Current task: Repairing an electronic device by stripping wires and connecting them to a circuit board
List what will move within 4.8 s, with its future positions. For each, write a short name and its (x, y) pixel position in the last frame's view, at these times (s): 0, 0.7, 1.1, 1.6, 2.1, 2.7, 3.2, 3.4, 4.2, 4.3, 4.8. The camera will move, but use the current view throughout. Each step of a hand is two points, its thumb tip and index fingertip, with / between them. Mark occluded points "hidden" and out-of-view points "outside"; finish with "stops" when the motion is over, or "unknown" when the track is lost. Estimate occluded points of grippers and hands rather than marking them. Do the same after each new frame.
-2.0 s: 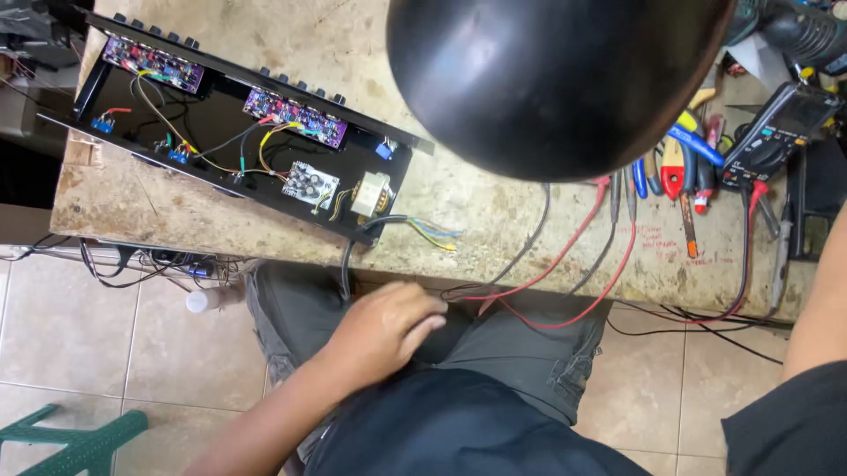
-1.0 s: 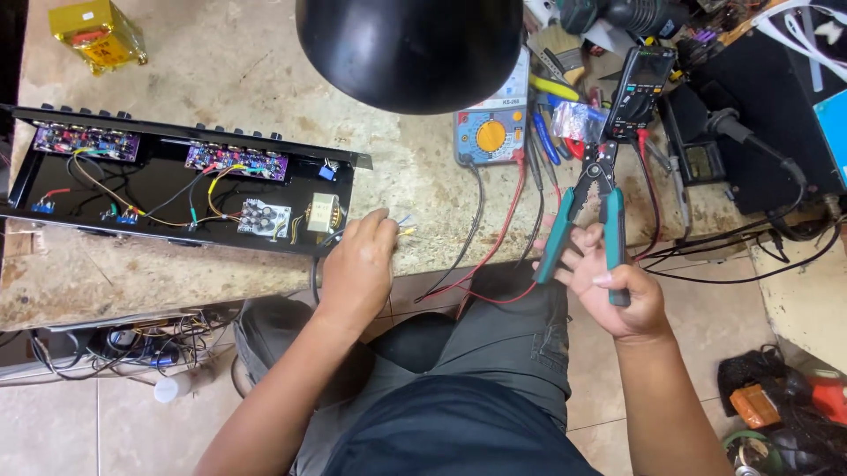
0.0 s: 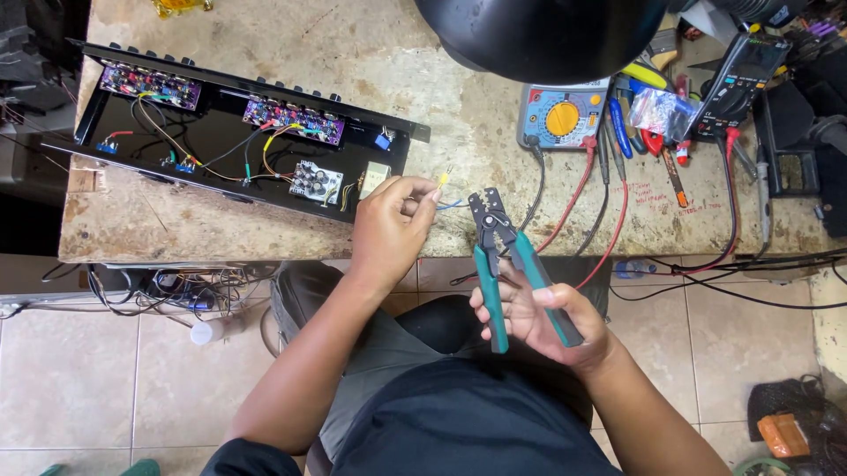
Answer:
green-handled crimping pliers: (507, 254) (498, 276) (506, 267) (489, 229) (484, 233) (481, 231) (483, 233) (485, 239) (482, 232) stops
right hand: (544, 301)/(487, 267) (540, 316)/(488, 310) (531, 309)/(492, 302) (494, 290)/(509, 206) (493, 291)/(505, 207) (490, 290)/(507, 206) (496, 288)/(512, 204) (503, 282)/(512, 217) (491, 291)/(512, 203) stops

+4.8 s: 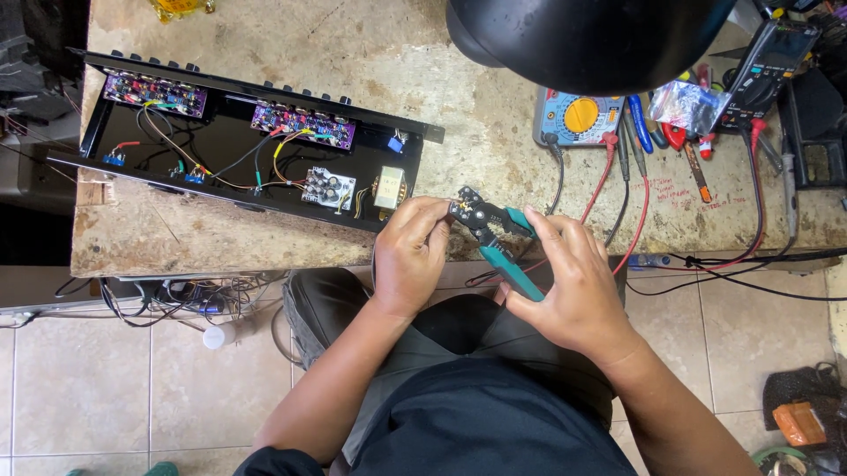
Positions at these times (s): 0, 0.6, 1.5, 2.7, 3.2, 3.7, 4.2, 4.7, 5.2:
right hand: (507, 291)/(525, 207) (510, 289)/(533, 205) (507, 294)/(532, 205) (523, 281)/(531, 204) (519, 280)/(531, 202) (520, 288)/(526, 203) (512, 280)/(526, 206) stops

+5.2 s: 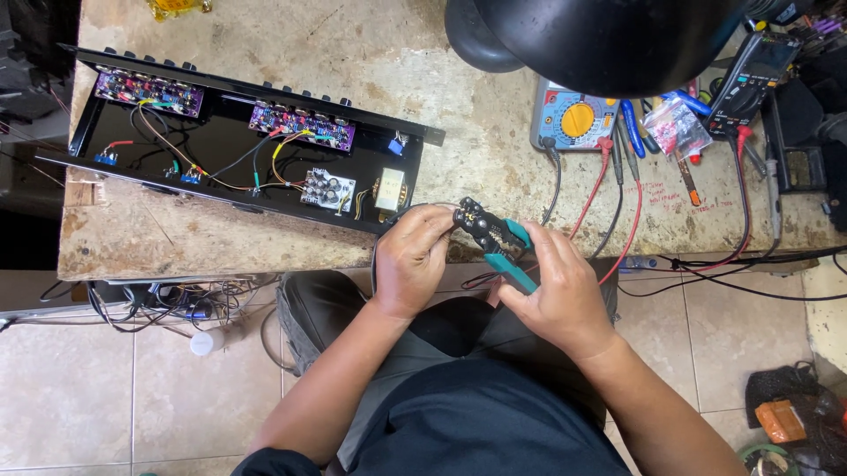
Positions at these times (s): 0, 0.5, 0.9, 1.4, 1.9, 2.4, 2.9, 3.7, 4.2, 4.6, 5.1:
green-handled crimping pliers: (499, 238) (501, 239) (500, 239) (495, 240) (499, 224) (497, 224) (505, 218) (498, 220) (507, 217) (501, 219) (500, 227)
left hand: (449, 221)/(461, 224) (451, 222)/(463, 225) (450, 221)/(462, 224) (491, 261)/(471, 231) (515, 200)/(535, 211) (516, 202)/(531, 212) (551, 206)/(533, 193) (449, 215)/(456, 208) (445, 222)/(454, 217) (453, 240)/(444, 218) (460, 239)/(449, 225)
right hand: (506, 281)/(521, 218) (508, 278)/(528, 221) (510, 275)/(524, 220) (505, 273)/(512, 225) (528, 249)/(545, 219) (529, 249)/(541, 227) (532, 246)/(542, 202) (522, 258)/(534, 226) (528, 248)/(533, 244) (511, 249)/(524, 242) (487, 260)/(518, 248)

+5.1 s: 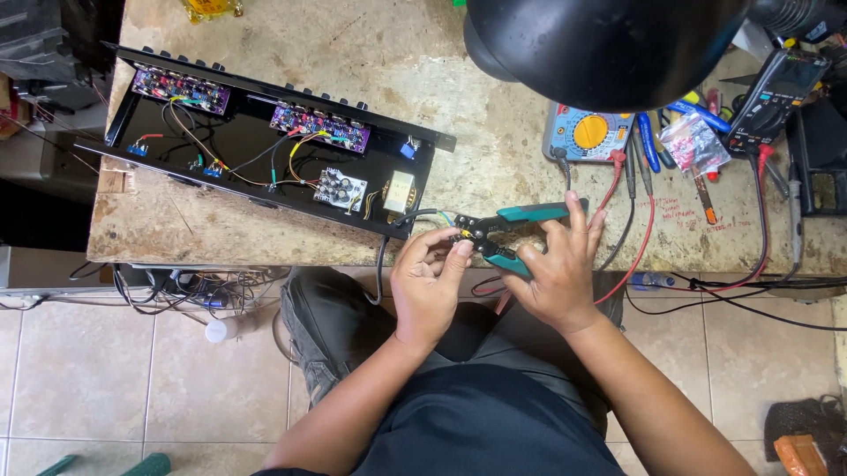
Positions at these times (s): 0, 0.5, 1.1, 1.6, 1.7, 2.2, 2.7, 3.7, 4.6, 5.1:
green-handled crimping pliers: (506, 235) (532, 228) (562, 225) (539, 214) (533, 212) (527, 201) (539, 200) stops
black chassis with circuit boards: (270, 144) (270, 144) (270, 144) (270, 144) (270, 144) (270, 144) (270, 144) (275, 140) (357, 198) (377, 138)
black power cable with colored wire ends: (431, 212) (437, 222) (437, 218) (442, 220) (445, 220) (442, 224) (435, 219) (359, 330) stops
left hand: (465, 245)/(456, 231) (455, 225)/(454, 212) (431, 212)/(445, 206) (448, 217)/(448, 211) (455, 220)/(452, 216) (462, 228)/(460, 224) (461, 238)/(459, 221) (378, 254)/(332, 241) (390, 351)/(344, 315) (351, 290)/(326, 251)
right hand: (492, 268)/(525, 257) (525, 265)/(544, 261) (542, 259)/(570, 265) (530, 256)/(555, 253) (525, 253)/(551, 251) (520, 232)/(545, 232) (496, 210)/(497, 196) (427, 170)/(426, 154) (469, 291)/(475, 282) (441, 266)/(454, 259)

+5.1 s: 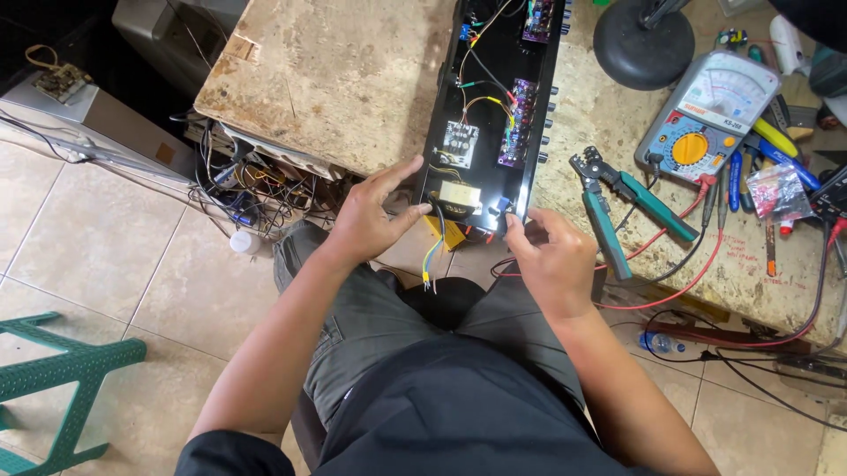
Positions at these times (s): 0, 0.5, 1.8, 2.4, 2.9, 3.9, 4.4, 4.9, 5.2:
black chassis with circuit boards: (500, 82) (495, 74) (495, 74) (495, 74) (495, 74) (495, 74) (493, 68) (488, 64) (484, 68)
black power cable with colored wire ends: (441, 239) (441, 239) (438, 226) (454, 204) (460, 205) (459, 205) (456, 207) (477, 208) (486, 213)
left hand: (427, 210)/(422, 164) (405, 196)/(412, 172) (427, 196)/(433, 186) (432, 194)/(419, 200) (413, 195)/(424, 181) (406, 175)/(411, 171) (404, 178)/(413, 173) (424, 190)/(428, 183) (442, 202)/(449, 181)
right hand: (513, 219)/(528, 217) (492, 226)/(498, 210) (441, 236)/(448, 223) (470, 209)/(476, 211) (481, 228)/(493, 208) (473, 212)/(483, 213) (454, 221)/(465, 199) (490, 214)/(499, 182) (497, 233)/(502, 218)

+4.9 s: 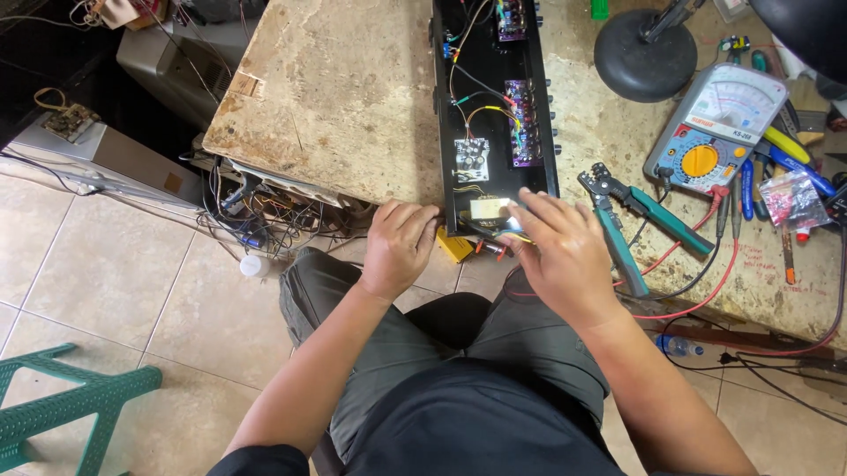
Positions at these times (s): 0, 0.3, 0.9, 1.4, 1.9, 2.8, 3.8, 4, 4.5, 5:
black chassis with circuit boards: (492, 87) (489, 92) (495, 87) (482, 107) (449, 95) stops
black power cable with colored wire ends: (490, 234) (499, 239) (476, 244) (522, 240) stops
clear plastic bag with blue-striped label: hidden hidden hidden hidden hidden outside (842, 82) (840, 79) outside (481, 146)
left hand: (434, 216)/(438, 209) (455, 230)/(460, 208) (465, 213)/(473, 192) (445, 233)/(466, 207) (463, 225)/(471, 211) (460, 234)/(466, 215) (450, 241)/(447, 216) (453, 238)/(455, 232) (506, 242)/(492, 209) (468, 145)/(475, 130)
right hand: (503, 239)/(511, 207) (511, 257)/(516, 243) (514, 229)/(516, 239) (709, 234)/(724, 208) outside/(834, 122) outside (833, 127)/outside outside outside (522, 109)/(517, 94)

